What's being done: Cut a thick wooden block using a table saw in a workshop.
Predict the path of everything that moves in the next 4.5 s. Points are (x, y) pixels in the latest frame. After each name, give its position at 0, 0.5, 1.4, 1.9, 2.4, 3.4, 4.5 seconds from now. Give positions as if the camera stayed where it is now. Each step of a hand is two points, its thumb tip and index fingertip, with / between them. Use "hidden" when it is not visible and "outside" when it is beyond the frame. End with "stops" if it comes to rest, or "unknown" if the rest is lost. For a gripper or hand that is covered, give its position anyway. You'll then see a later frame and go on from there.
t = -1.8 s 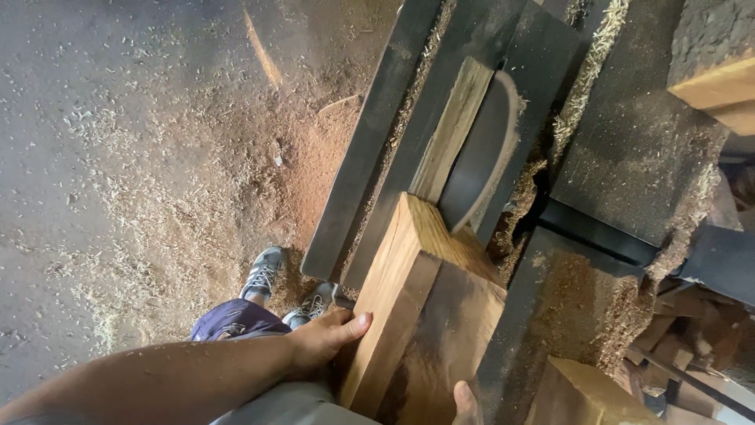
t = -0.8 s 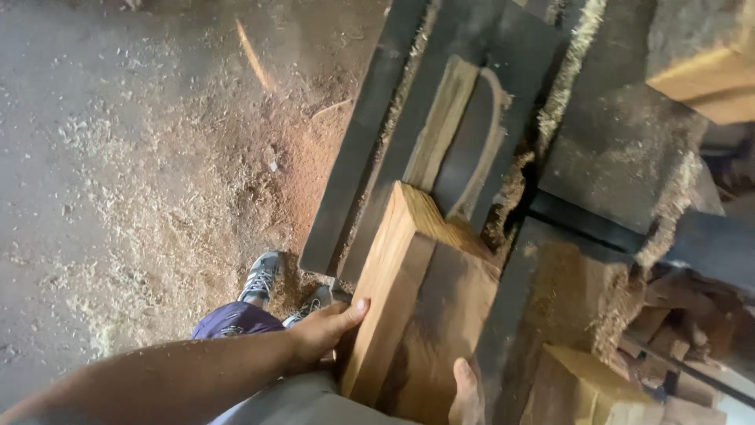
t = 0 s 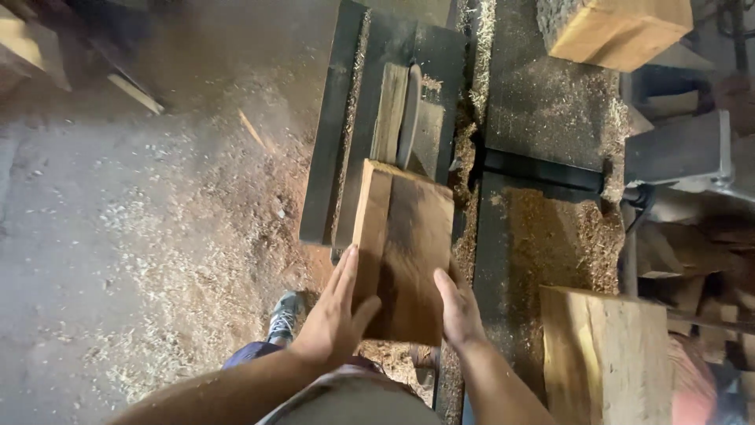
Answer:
thick wooden block with dark streak: (403, 253) (410, 301) (410, 305) (400, 315) (398, 317) (394, 312) (394, 301)
left hand: (376, 299)/(352, 248) (376, 323)/(359, 283) (355, 340)/(369, 302) (347, 347)/(367, 307) (342, 344)/(365, 304) (347, 344)/(363, 303) (344, 330)/(365, 291)
right hand: (440, 271)/(442, 246) (421, 345)/(454, 290) (414, 374)/(424, 328) (401, 382)/(418, 328) (397, 386)/(416, 331) (394, 381)/(413, 325) (395, 369)/(414, 314)

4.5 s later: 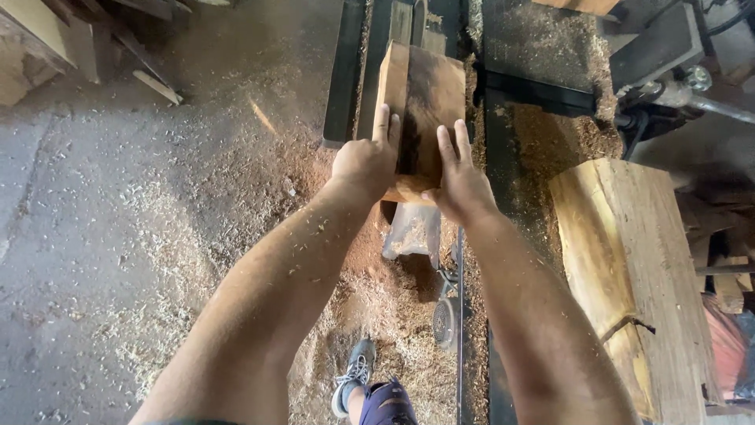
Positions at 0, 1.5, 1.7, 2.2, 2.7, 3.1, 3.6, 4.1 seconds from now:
thick wooden block with dark streak: (421, 120) (426, 114) (425, 112) (422, 110) (423, 109) (422, 112) (425, 106) (425, 103)
left hand: (376, 159)/(394, 122) (377, 153)/(396, 118) (377, 154)/(395, 118) (377, 150)/(394, 114) (374, 142)/(395, 110) (377, 142)/(395, 109) stops
right hand: (426, 199)/(440, 129) (457, 136)/(466, 119) (456, 136)/(465, 118) (455, 132)/(463, 114) (458, 132)/(464, 112) (458, 130)/(464, 113) (459, 123)/(466, 107) (459, 122)/(466, 106)

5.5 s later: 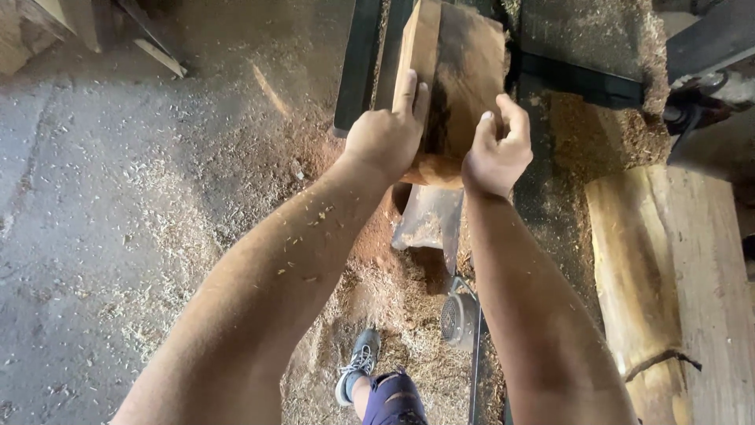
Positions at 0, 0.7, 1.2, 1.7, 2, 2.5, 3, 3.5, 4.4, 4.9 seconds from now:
left hand: (394, 126)/(421, 88) (393, 119)/(422, 84) (459, 130)/(423, 75) (427, 98)/(425, 69) (424, 100)/(426, 66) (424, 102)/(425, 64) (424, 99)/(424, 60) (422, 98)/(424, 59) (423, 96)/(426, 56) (424, 92)/(425, 52)

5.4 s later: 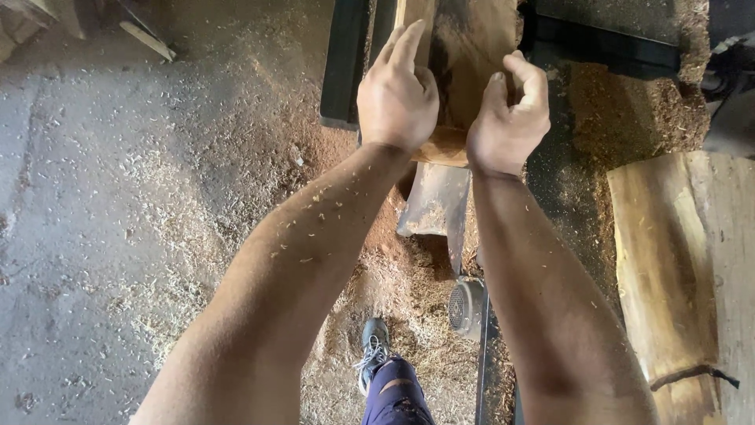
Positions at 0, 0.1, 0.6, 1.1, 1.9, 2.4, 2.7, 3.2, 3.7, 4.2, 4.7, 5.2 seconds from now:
thick wooden block with dark streak: (457, 57) (457, 57) (456, 53) (459, 51) (463, 47) (462, 46) (463, 45) (460, 42) (459, 38) (459, 38) (459, 32) (458, 28)
left hand: (417, 72)/(418, 20) (416, 70)/(417, 19) (418, 65)/(416, 14) (417, 61)/(420, 10) (414, 57)/(424, 4) (415, 56)/(423, 1) (415, 53)/outside (418, 52)/outside (417, 47)/outside (418, 49)/outside (418, 43)/outside (418, 38)/outside
right hand: (502, 80)/(507, 58) (502, 79)/(507, 57) (503, 75)/(508, 52) (504, 70)/(508, 49) (506, 64)/(512, 40) (506, 62)/(514, 36) (508, 60)/(514, 36) (506, 59)/(512, 34) (507, 53)/(510, 31) (505, 52)/(509, 29) (504, 47)/(510, 23) (506, 43)/(511, 20)

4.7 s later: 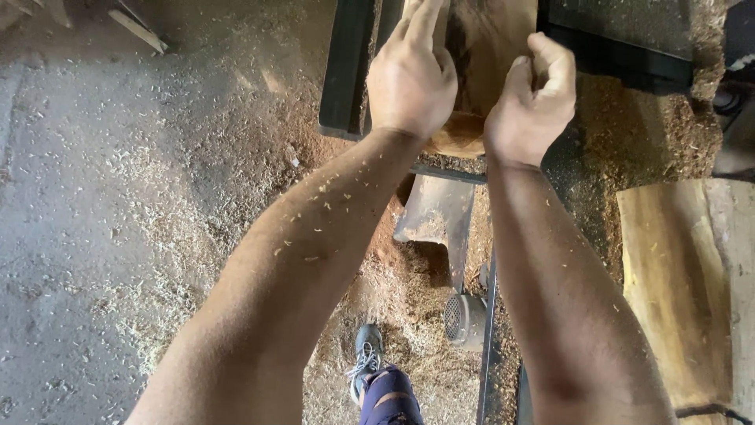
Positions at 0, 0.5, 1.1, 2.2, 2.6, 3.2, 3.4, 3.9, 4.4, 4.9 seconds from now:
thick wooden block with dark streak: (477, 45) (476, 40) (477, 36) (477, 32) (476, 28) (475, 21) (477, 21) (476, 19) (476, 16) (477, 11)
left hand: (430, 54)/outside (431, 49)/outside (433, 45)/outside (433, 40)/outside (433, 37)/outside (437, 32)/outside (435, 29)/outside (434, 28)/outside (436, 24)/outside (436, 19)/outside
right hand: (526, 64)/(534, 38) (529, 59)/(535, 34) (528, 56)/(535, 31) (528, 48)/(535, 23) (527, 46)/(532, 22) (527, 40)/(532, 17) (528, 39)/(532, 17) (528, 34)/(535, 12) (529, 31)/(535, 10) (529, 26)/(533, 3)

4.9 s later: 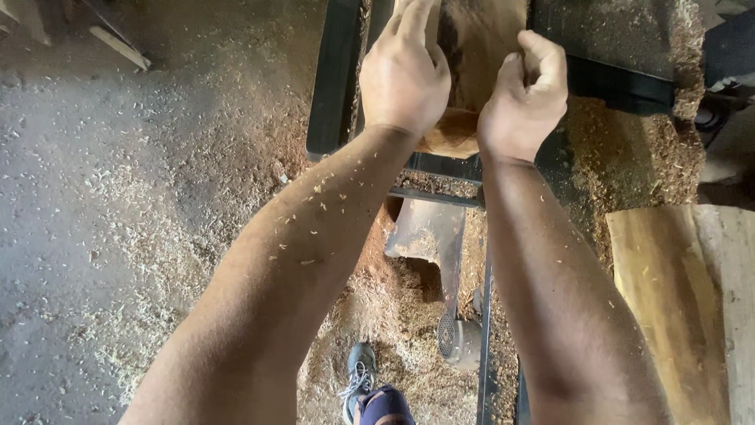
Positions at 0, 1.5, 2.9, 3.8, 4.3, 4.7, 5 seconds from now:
thick wooden block with dark streak: (466, 44) (466, 20) (466, 2) outside outside outside outside
left hand: (424, 51)/outside (426, 31)/outside (426, 10)/outside outside outside (465, 67)/outside (420, 67)/(438, 3)
right hand: (518, 59)/(521, 37) (520, 41)/(527, 15) (518, 23)/outside (515, 15)/outside (514, 10)/outside (516, 17)/(528, 1) (518, 18)/outside

